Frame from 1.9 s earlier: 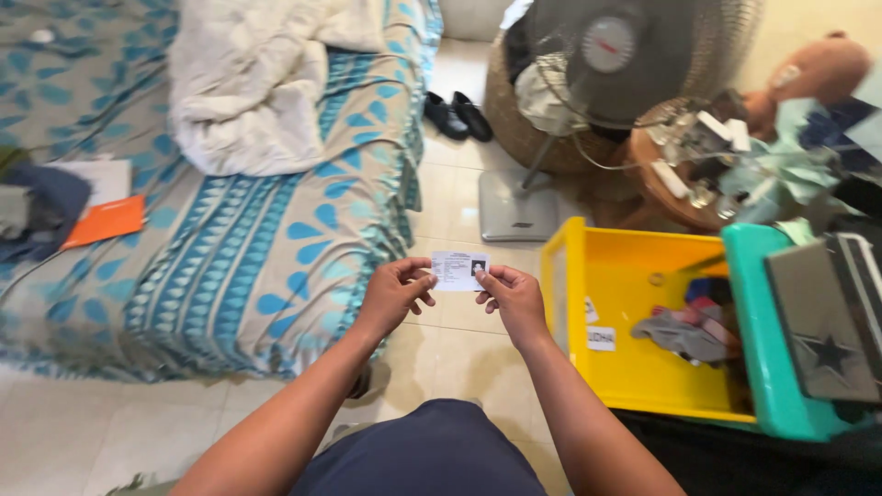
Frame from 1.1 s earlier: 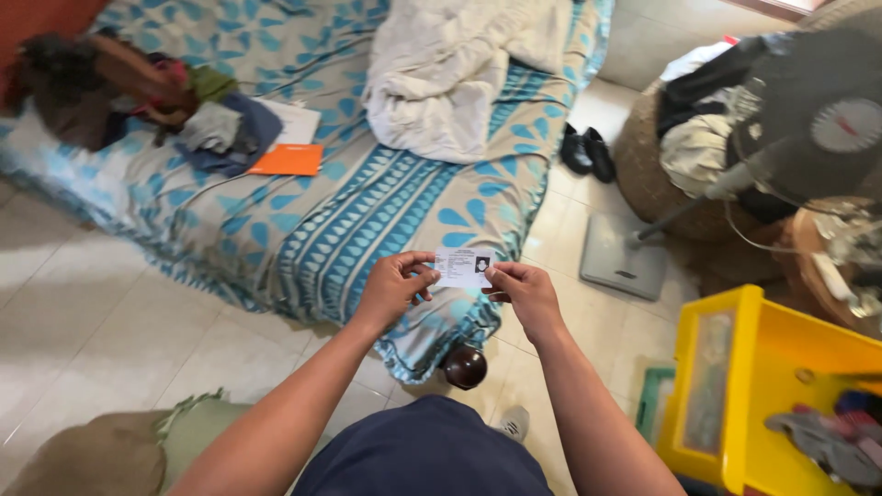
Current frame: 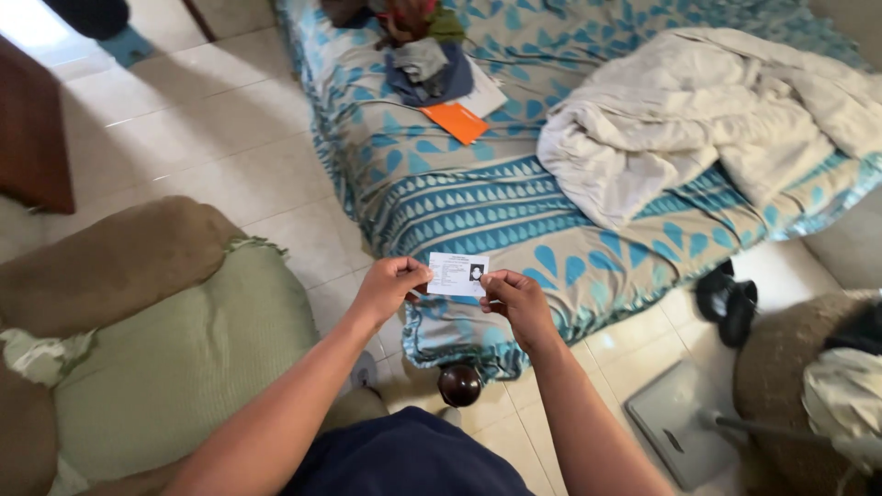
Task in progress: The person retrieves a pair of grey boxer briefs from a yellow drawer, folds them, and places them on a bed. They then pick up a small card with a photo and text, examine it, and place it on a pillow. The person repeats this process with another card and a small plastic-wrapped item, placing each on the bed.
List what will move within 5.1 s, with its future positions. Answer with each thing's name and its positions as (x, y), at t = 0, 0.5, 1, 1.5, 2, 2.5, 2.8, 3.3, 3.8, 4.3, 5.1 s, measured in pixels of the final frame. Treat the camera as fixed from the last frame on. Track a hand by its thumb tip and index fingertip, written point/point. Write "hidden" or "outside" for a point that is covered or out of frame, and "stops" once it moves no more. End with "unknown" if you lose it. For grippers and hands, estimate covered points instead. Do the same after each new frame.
white photo ID card: (458, 274) (346, 199) (257, 86) outside outside outside outside (341, 12) (348, 36) stops
left hand: (428, 270)/(429, 277) (315, 203)/(323, 209) (227, 88)/(234, 98) outside/(204, 5) outside outside outside outside/(304, 4) (294, 15)/(303, 25) (321, 2)/(321, 26) (347, 18)/(367, 54)
right hand: (488, 276)/(482, 284) (368, 189)/(368, 197) (277, 72)/(277, 81) outside outside outside outside (348, 19)/(347, 26) (362, 62)/(365, 66) (323, 0)/(325, 4) (324, 121)/(358, 121)

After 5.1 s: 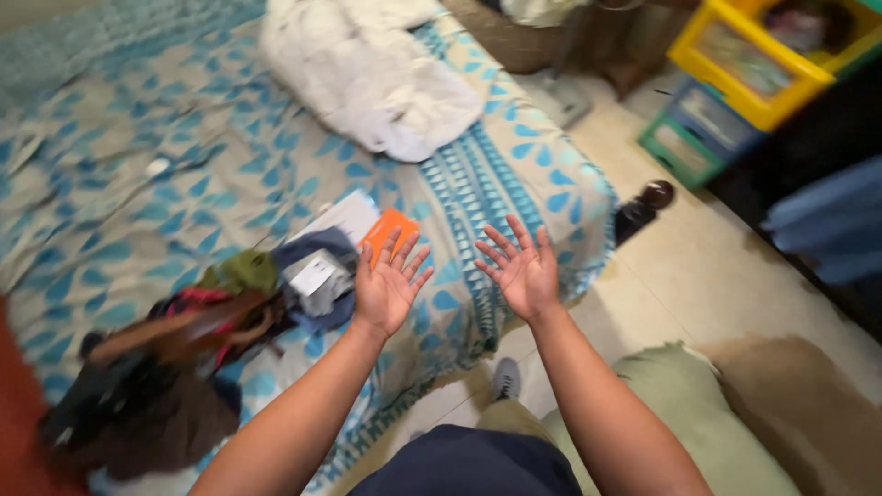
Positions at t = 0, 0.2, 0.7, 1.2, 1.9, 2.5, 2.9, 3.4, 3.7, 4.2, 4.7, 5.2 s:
white YUDHA name tag: hidden hidden hidden hidden (753, 68) (753, 68) (753, 68) (753, 68) (750, 61) (734, 69) outside outside
left hand: (366, 243)/(399, 227) (465, 212)/(499, 206) (761, 226)/(774, 232) (850, 178)/outside (835, 23)/(847, 33) outside outside outside (748, 23)/(749, 27) (753, 12)/(749, 16) outside/(800, 0) outside
right hand: (544, 228)/(507, 215) (654, 235)/(611, 215) (814, 244)/(804, 222) (842, 230)/(851, 202) outside outside (861, 20)/(834, 25) (770, 54)/(767, 55) (744, 75)/(754, 58) (742, 77)/(748, 74) (829, 1)/(818, 8) outside

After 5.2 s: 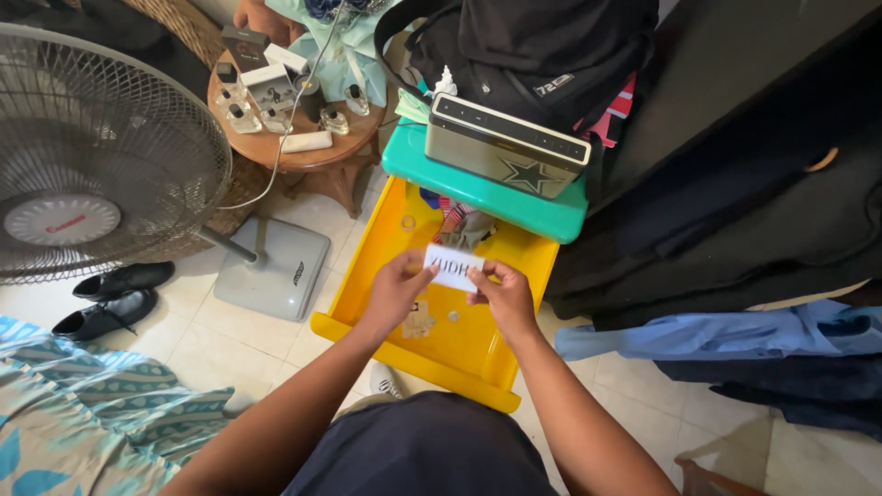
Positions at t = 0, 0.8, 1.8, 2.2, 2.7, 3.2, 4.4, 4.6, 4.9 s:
white YUDHA name tag: (453, 267) (444, 276) (402, 253) (373, 262) (363, 256) (357, 258) (392, 351) (392, 398) outside
left hand: (435, 273)/(429, 264) (429, 272)/(441, 282) (394, 268)/(406, 264) (359, 259)/(374, 262) (349, 282)/(346, 233) (339, 285)/(336, 236) (388, 380)/(357, 346) (396, 428)/(357, 400) outside
right hand: (471, 274)/(471, 276) (475, 273)/(472, 256) (394, 288)/(394, 269) (396, 284)/(405, 236) (390, 282)/(392, 233) (386, 281)/(387, 235) (427, 347)/(403, 305) (425, 385)/(390, 346) (403, 486)/(356, 458)

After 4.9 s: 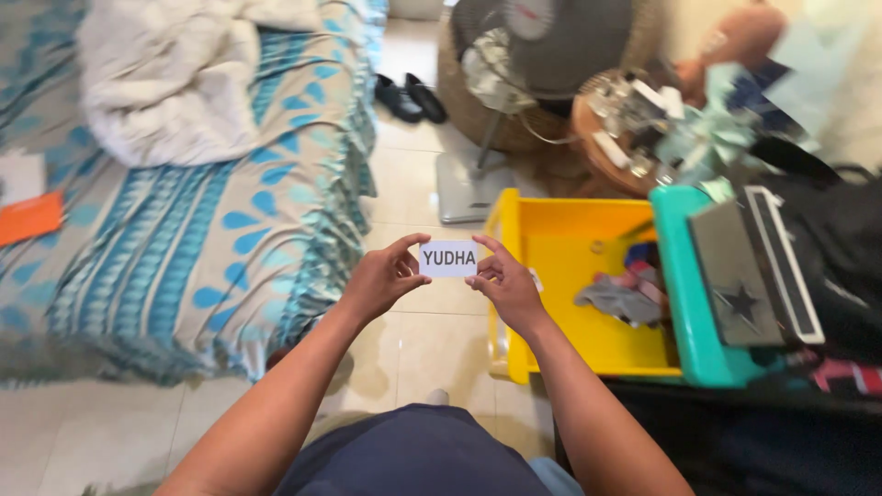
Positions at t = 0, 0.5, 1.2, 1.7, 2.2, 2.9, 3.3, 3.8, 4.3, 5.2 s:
white YUDHA name tag: (448, 259) (209, 311) outside (49, 333) (124, 259) (23, 295) outside outside outside outside
left hand: (429, 282)/(427, 239) (217, 340)/(200, 297) (2, 396)/outside (37, 353)/(68, 335) (114, 289)/(124, 277) (14, 337)/(36, 315) outside outside outside outside
right hand: (468, 281)/(474, 239) (264, 317)/(256, 273) (69, 331)/(78, 318) (76, 309)/(74, 297) (159, 239)/(164, 242) (65, 266)/(75, 275) outside outside outside outside

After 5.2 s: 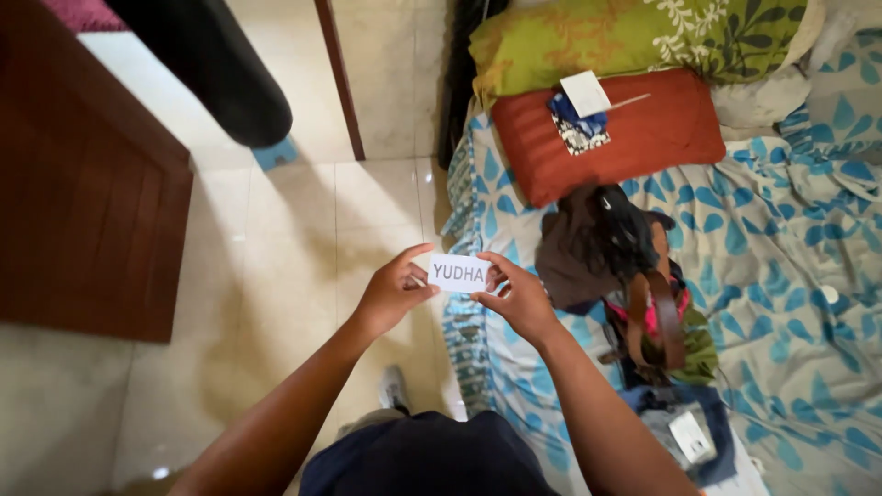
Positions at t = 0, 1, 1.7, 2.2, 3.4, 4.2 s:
white YUDHA name tag: (459, 273) (470, 146) (426, 100) (425, 117) (429, 57) (429, 57)
left hand: (436, 291)/(431, 253) (441, 166)/(449, 126) (404, 117)/(416, 83) (403, 126)/(418, 103) (491, 83)/(502, 75) (545, 143)/(566, 218)
right hand: (473, 302)/(477, 258) (494, 158)/(495, 136) (453, 110)/(459, 100) (449, 142)/(448, 129) (488, 77)/(489, 78) (510, 197)/(559, 193)

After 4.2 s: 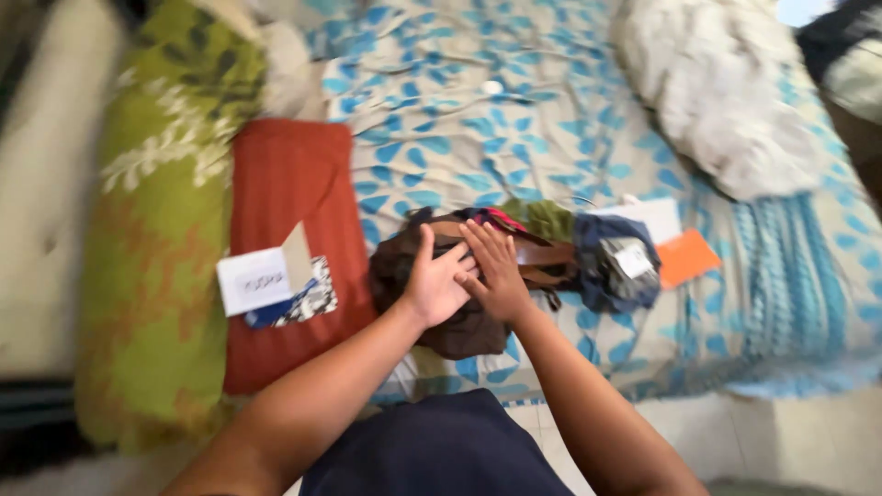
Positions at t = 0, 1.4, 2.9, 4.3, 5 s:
left hand: (419, 224)/(485, 231) (669, 458)/(717, 443) outside outside outside
right hand: (456, 276)/(464, 228) outside outside outside outside

